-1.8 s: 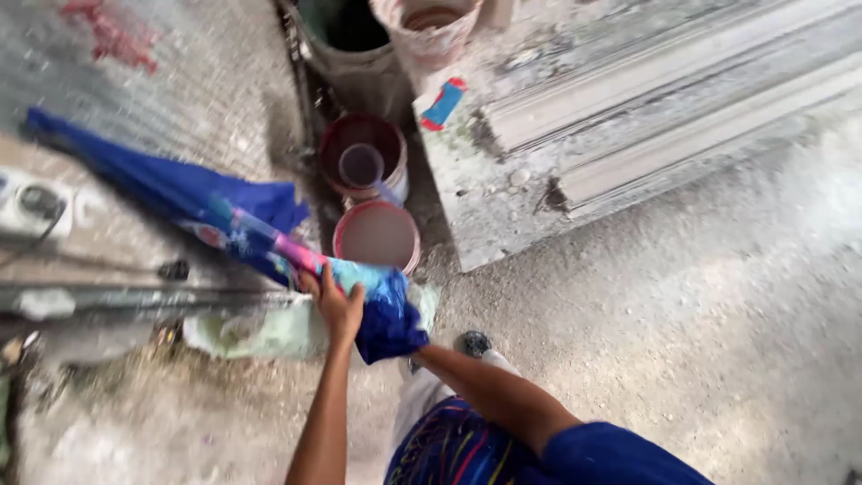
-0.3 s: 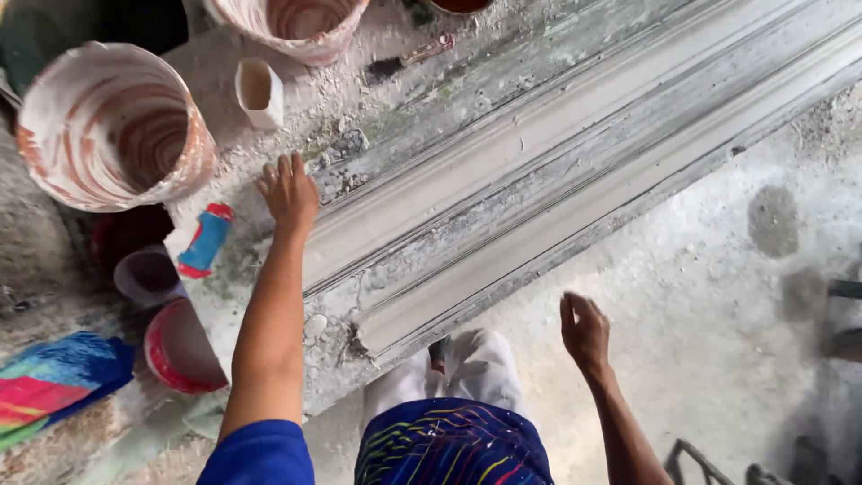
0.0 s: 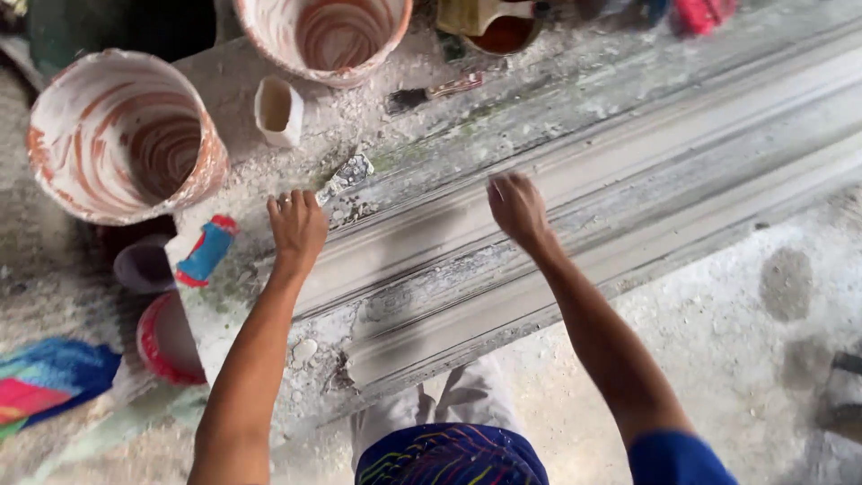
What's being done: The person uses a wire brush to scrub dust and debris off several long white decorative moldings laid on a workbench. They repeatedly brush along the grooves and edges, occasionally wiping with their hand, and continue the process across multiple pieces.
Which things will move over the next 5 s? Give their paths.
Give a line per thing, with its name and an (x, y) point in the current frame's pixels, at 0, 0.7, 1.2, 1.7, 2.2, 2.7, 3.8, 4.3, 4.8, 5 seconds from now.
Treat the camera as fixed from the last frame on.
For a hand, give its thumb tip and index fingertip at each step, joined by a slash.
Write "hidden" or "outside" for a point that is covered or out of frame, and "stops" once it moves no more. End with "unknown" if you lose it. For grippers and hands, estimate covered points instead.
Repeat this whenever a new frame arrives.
putty knife with yellow and gray handle: (334, 185) (304, 423) (323, 401) (327, 381) (326, 378) (332, 380) (326, 391) (285, 421) outside outside
dark-bladed scraper with wooden handle: (431, 93) (400, 113) (303, 450) (269, 440) (276, 474) (265, 441) outside (278, 429) (303, 360) (230, 401)
round lump of plaster: (304, 350) (304, 350) (304, 350) (304, 350) (304, 350) (304, 350) (304, 350) (304, 350) (315, 336) (257, 377)
left hand: (319, 209)/(307, 203) (322, 436)/(319, 440) (338, 424)/(335, 432) (341, 418)/(334, 420) (342, 415)/(333, 415) (341, 416)/(340, 415) (315, 422)/(340, 421) (281, 459)/(310, 453) outside outside
right hand: (487, 184)/(487, 180) (427, 115)/(438, 112) (337, 447)/(330, 426) (308, 426)/(315, 405) (306, 447)/(312, 427) (294, 413)/(308, 391) (280, 464)/(289, 432) (328, 401)/(311, 388) (350, 325)/(331, 329) (283, 365)/(269, 372)

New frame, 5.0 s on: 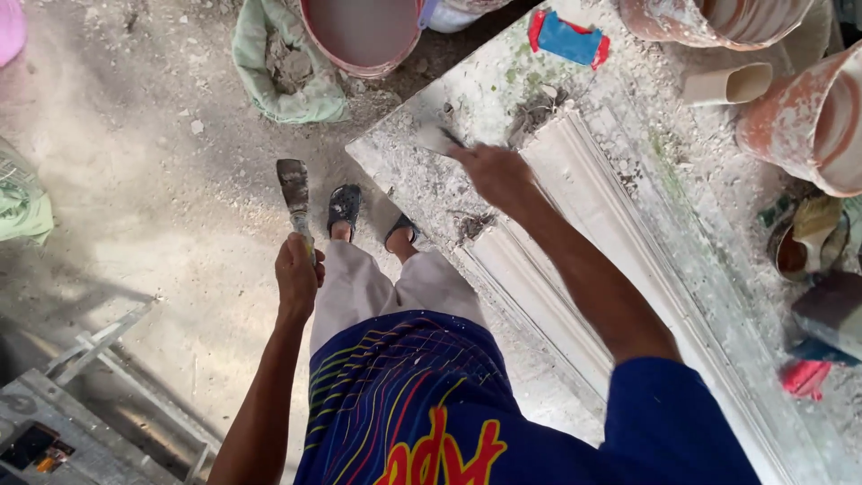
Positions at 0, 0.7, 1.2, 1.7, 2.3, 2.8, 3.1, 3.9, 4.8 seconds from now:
putty knife with yellow and gray handle: (299, 213) (293, 222) (273, 235) (255, 276) (273, 218) (275, 198) (245, 197) (255, 179) (297, 184)
dark-bladed scraper with wooden handle: (455, 141) (480, 137) (416, 135) (292, 118) (398, 142) (368, 142) (395, 130) (402, 148) (419, 150)
round lump of plaster: (432, 137) (461, 128) (397, 133) (271, 92) hidden hidden hidden hidden hidden
left hand: (290, 234)/(312, 245) (284, 241)/(311, 261) (266, 254)/(293, 270) (251, 290)/(281, 301) (265, 239)/(288, 254) (266, 226)/(290, 236) (237, 223)/(266, 236) (243, 204)/(269, 219) (277, 204)/(295, 215)
right hand: (466, 167)/(450, 153) (497, 157)/(489, 143) (432, 152)/(414, 138) (324, 135)/(304, 123) (404, 155)/(405, 144) (379, 149)/(392, 148) (415, 166)/(405, 143) (408, 188)/(405, 163) (425, 172)/(428, 192)

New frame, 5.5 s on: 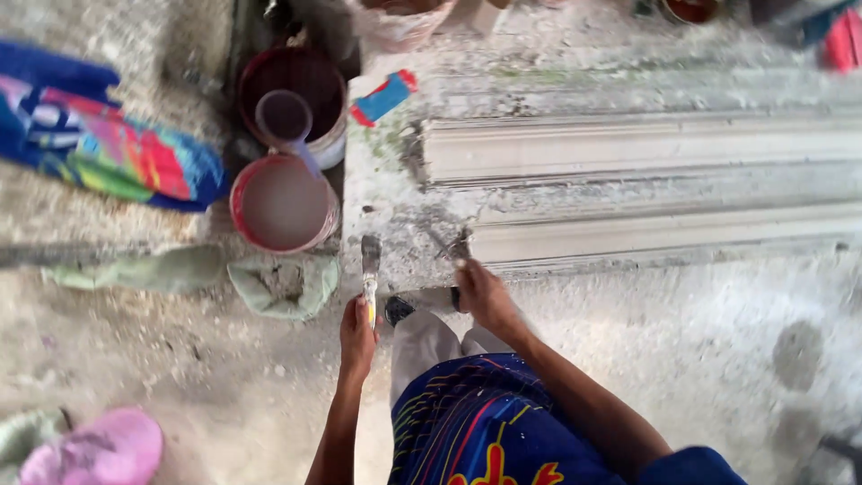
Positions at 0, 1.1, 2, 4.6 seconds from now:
putty knife with yellow and gray handle: (370, 276) (595, 34) (595, 34) hidden
dark-bladed scraper with wooden handle: (461, 251) (651, 201) (422, 197) outside
left hand: (363, 298)/(371, 298) (584, 79)/(591, 48) (395, 351)/(367, 352) unknown
right hand: (455, 275)/(456, 262) (676, 214)/(665, 214) (448, 205)/(442, 203) outside

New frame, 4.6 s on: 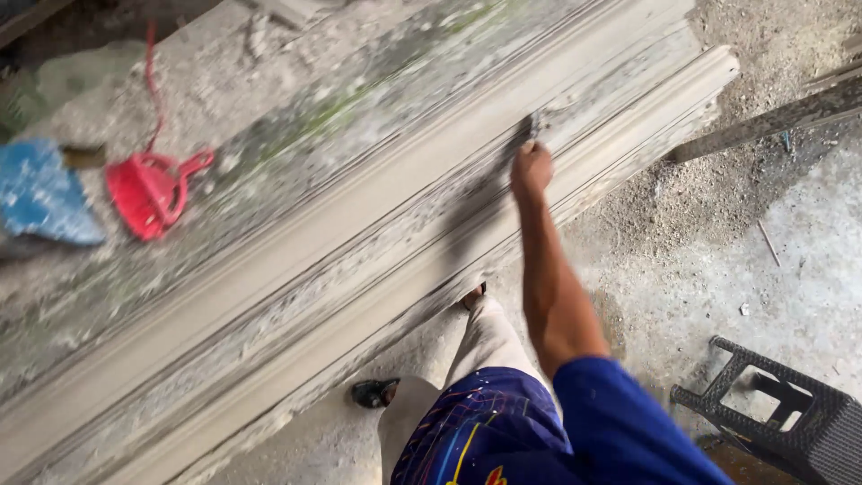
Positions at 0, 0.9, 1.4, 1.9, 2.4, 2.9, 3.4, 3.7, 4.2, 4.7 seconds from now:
dark-bladed scraper with wooden handle: (531, 133) (618, 63) outside (621, 108) (555, 138) (543, 154) (530, 155) (560, 111) (669, 34) (658, 45)
right hand: (529, 144)/(527, 146) (602, 81)/(601, 78) (738, 8)/(735, 15) (648, 124)/(630, 121) (549, 153)/(543, 154) (521, 179)/(512, 178) (617, 169)/(607, 180) (649, 165)/(636, 175) (678, 159)/(663, 171) (713, 170)/(694, 179)

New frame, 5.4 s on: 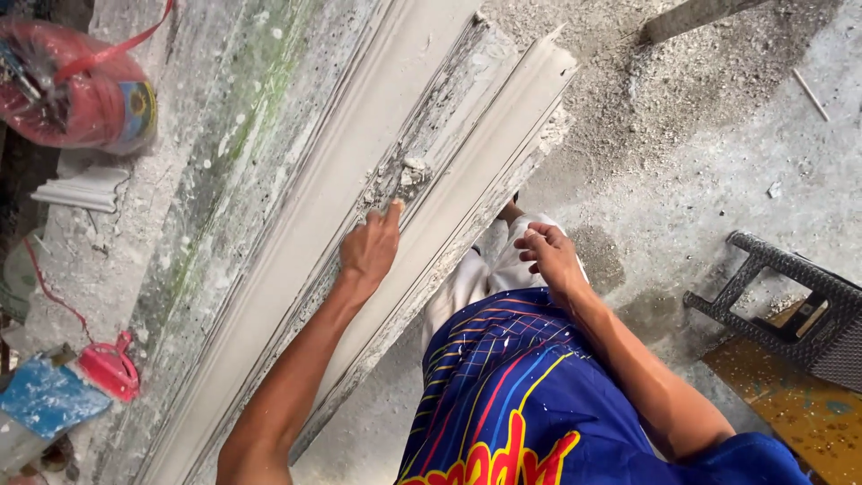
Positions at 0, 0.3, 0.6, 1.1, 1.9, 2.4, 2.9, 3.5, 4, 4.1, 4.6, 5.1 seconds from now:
dark-bladed scraper with wooden handle: (405, 190) (448, 133) (493, 48) (441, 149) (475, 62) (451, 121) (495, 48) (488, 69) (469, 85) (485, 49) (426, 173) (406, 148)
left hand: (392, 229)/(394, 211) (428, 171)/(432, 153) (471, 80)/(475, 65) (423, 185)/(426, 165) (457, 80)/(463, 103) (435, 151)/(429, 143) (478, 54)/(468, 56) (490, 84)/(473, 83) (422, 253)/(395, 237) (407, 277)/(380, 265) (370, 327)/(351, 323) (327, 357)/(313, 354)
right hand: (527, 231)/(530, 227) (535, 230)/(538, 227) (548, 225)/(546, 221) (560, 220)/(559, 220) (559, 215)/(557, 214) (573, 210)/(571, 208) (580, 203)/(576, 203) (546, 158)/(535, 157) (490, 101)/(497, 100) (514, 61)/(515, 62) (444, 179)/(448, 163) (415, 160)/(420, 154)

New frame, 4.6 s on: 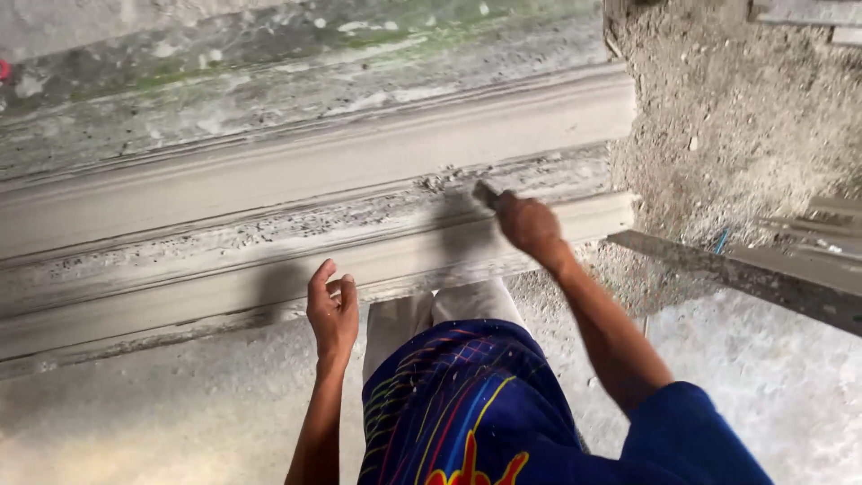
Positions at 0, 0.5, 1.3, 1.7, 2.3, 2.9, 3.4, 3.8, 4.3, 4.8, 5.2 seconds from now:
dark-bladed scraper with wooden handle: (489, 197) (505, 169) (640, 142) (548, 164) (516, 184) (692, 139) (494, 74) (683, 67) (557, 34) (672, 35) (588, 67)
left hand: (346, 279)/(328, 262) (272, 275)/(255, 261) (316, 281)/(299, 269) (399, 252)/(383, 237) (409, 252)/(393, 237) (389, 281)/(373, 269) (397, 266)/(382, 252) (387, 323)/(372, 314) (381, 275)/(364, 262) (402, 280)/(387, 269) (390, 264)/(374, 252)
right hand: (501, 213)/(510, 205) (503, 183)/(510, 182) (636, 148)/(649, 168) (554, 172)/(568, 184) (524, 195)/(527, 198) (685, 161)/(683, 161) (504, 88)/(500, 90) (681, 65)/(676, 60) (579, 40)/(595, 29) (677, 52)/(679, 62) (605, 85)/(605, 90)

